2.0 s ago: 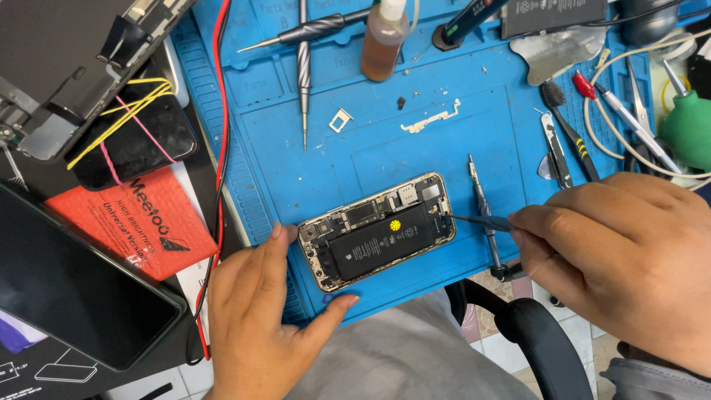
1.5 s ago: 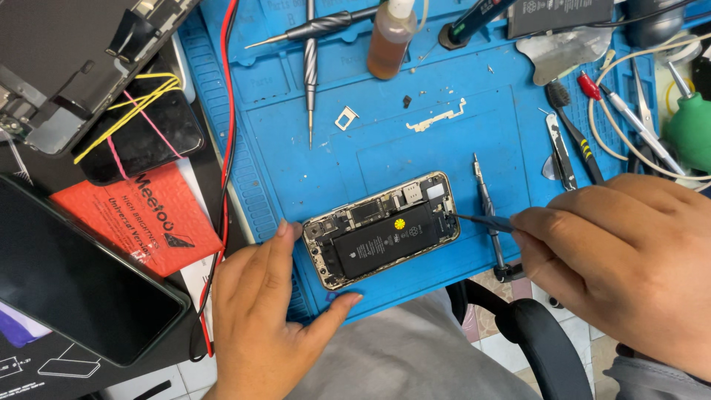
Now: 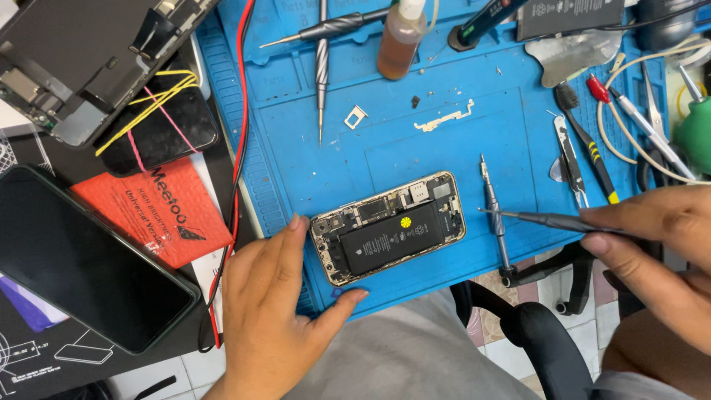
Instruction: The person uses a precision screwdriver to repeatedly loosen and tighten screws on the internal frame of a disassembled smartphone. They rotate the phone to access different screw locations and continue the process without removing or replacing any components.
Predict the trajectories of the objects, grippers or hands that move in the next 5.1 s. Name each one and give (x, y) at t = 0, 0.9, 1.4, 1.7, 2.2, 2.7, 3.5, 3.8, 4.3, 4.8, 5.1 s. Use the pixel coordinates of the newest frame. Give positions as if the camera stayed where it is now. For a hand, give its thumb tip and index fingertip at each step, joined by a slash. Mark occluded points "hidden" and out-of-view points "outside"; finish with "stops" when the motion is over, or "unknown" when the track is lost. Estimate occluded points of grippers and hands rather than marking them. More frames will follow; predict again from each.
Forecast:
opened smartphone with exposed battery: (388, 228) (388, 224) (388, 224) (388, 224) (388, 224) (388, 224) (388, 224) (388, 224) (388, 224) (386, 233) (389, 258)
precision screwdriver with blue cap: (561, 222) (524, 182) stops
precision screwdriver with black cap: (494, 216) (494, 216) (414, 216) (347, 210) (434, 249) (436, 270) (442, 288) (435, 287) (483, 258) (547, 225) (568, 229)
left hand: (357, 295)/(293, 216) (351, 300)/(269, 208) (297, 280)/(259, 254) (296, 279)/(258, 253) (325, 296)/(173, 284) (334, 302)/(182, 308) (366, 333)/(231, 346) (358, 330)/(226, 326) (355, 317)/(275, 233) (354, 294)/(289, 209) (390, 318)/(276, 331)
right hand: (587, 252)/(575, 220) (495, 238)/(520, 213) (444, 231)/(450, 213) (379, 219)/(374, 199) (459, 259)/(456, 230) (465, 280)/(457, 251) (463, 278)/(448, 270) (459, 289)/(451, 266) (511, 259)/(502, 243) (581, 242)/(578, 226) (598, 245)/(594, 222)

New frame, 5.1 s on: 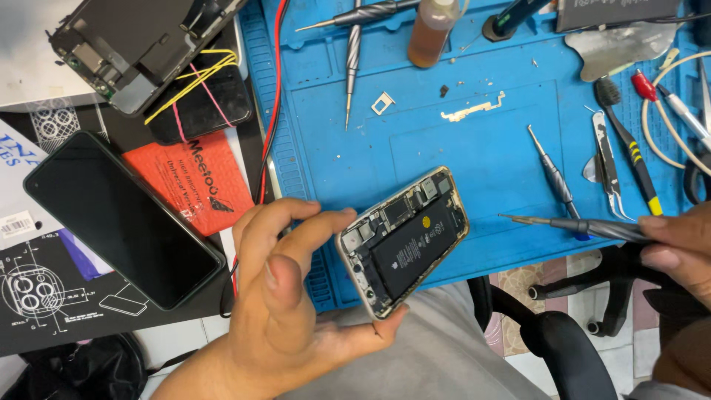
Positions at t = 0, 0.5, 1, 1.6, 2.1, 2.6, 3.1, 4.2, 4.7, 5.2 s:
precision screwdriver with black cap: (605, 229) (499, 216) hidden hidden hidden hidden hidden hidden hidden hidden
left hand: (401, 297)/(275, 255) (440, 316)/(276, 231) (447, 316)/(291, 220) (442, 312)/(308, 218) (438, 312)/(305, 237) stops
right hand: (639, 246)/(636, 222) (552, 266)/(534, 232) (542, 245)/(547, 224) (533, 238)/(536, 218) (533, 241)/(526, 215) (524, 238)/(523, 217) (525, 238)/(519, 215) (527, 238)/(526, 215) (530, 239)/(523, 212) (526, 238)/(520, 211)

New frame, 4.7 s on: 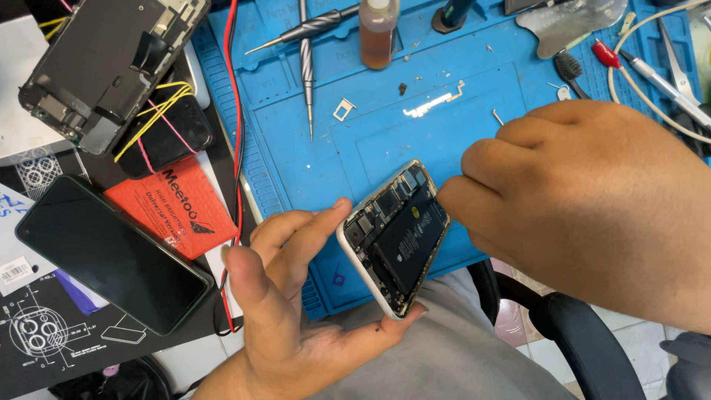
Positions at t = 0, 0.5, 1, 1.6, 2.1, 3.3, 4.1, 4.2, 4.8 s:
left hand: (413, 310)/(234, 248) (413, 311)/(231, 249) (412, 309)/(229, 249) (414, 312)/(236, 246) (414, 309)/(233, 249) (403, 311)/(217, 250) (406, 310)/(219, 248) (405, 310)/(220, 246) (402, 310)/(211, 249)
right hand: (501, 226)/(489, 200) (497, 225)/(486, 199) (482, 230)/(486, 206) (477, 228)/(485, 204) (479, 230)/(487, 204) (501, 229)/(484, 203) (501, 223)/(492, 199) (502, 222)/(493, 198) (513, 289)/(463, 230)

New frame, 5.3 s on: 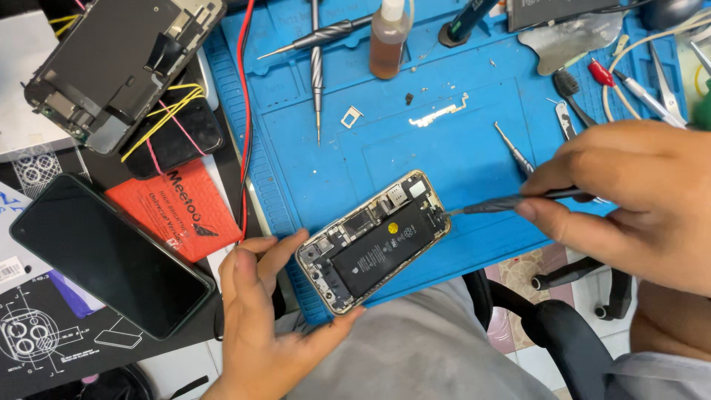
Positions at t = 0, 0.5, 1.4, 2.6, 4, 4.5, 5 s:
opened smartphone with exposed battery: (373, 242) (374, 229) (374, 229) (364, 237) (422, 251) stops
precision screwdriver with black cap: (513, 202) (484, 234) (460, 261) (524, 223) hidden hidden hidden
left hand: (357, 304)/(233, 238) (350, 293)/(280, 239) (378, 301)/(253, 257) (338, 297)/(268, 218) (431, 311)/(441, 243) stops
right hand: (530, 211)/(537, 187) (505, 233)/(513, 221) (487, 252)/(486, 242) (552, 227)/(563, 209) (480, 244)/(462, 225) (479, 248)/(467, 232) (478, 246)/(463, 227)

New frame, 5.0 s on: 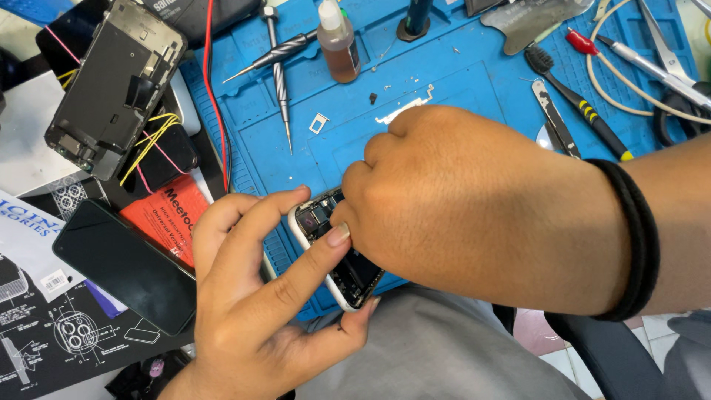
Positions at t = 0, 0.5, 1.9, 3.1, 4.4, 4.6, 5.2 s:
opened smartphone with exposed battery: (347, 244) (346, 245) (336, 244) (283, 221) stops
precision screwdriver with black cap: hidden hidden (473, 183) (491, 218) (444, 263) (442, 266) (459, 271)
left hand: (364, 300)/(345, 232) (364, 299)/(345, 234) (345, 300)/(271, 223) (311, 275)/(254, 224) (336, 302)/(207, 247) (329, 304)/(191, 251) (330, 315)/(167, 266)
right hand: (417, 236)/(402, 218) (410, 233)/(390, 218) (500, 195)/(491, 166) (523, 220)/(515, 209) (479, 251)/(465, 246) (472, 254)/(459, 248) (493, 267)/(477, 247)

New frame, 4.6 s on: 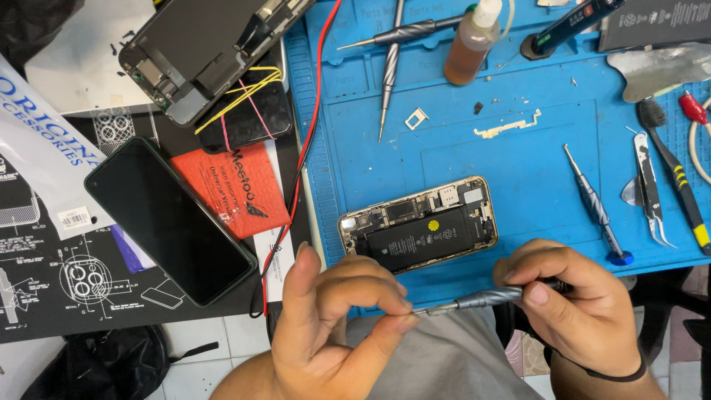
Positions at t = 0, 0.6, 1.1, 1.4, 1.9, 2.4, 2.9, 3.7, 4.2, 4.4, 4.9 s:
opened smartphone with exposed battery: (418, 228) (418, 228) (418, 228) (418, 228) (418, 228) (420, 228) (451, 259) (527, 265) (519, 268) (516, 269) (513, 270)
precision screwdriver with black cap: (495, 297) (527, 309) (503, 315) (504, 317) (494, 313) (607, 262) (583, 249) hidden hidden hidden hidden
left hand: (408, 320)/(307, 240) (407, 333)/(296, 258) (407, 339)/(261, 268) (409, 342)/(295, 257) (413, 340)/(310, 255) (379, 291)/(345, 186) (425, 308)/(333, 167) (451, 324)/(536, 233) (450, 325)/(524, 238) (447, 327)/(523, 239) (442, 323)/(519, 241)
right hand: (534, 293)/(518, 282) (567, 315)/(555, 291) (545, 318)/(533, 294) (545, 318)/(527, 300) (523, 324)/(522, 294) (637, 275)/(637, 254) (628, 291)/(621, 246) (570, 245)/(556, 229) (569, 248)/(534, 226) (564, 247)/(539, 228) (566, 250)/(543, 231)

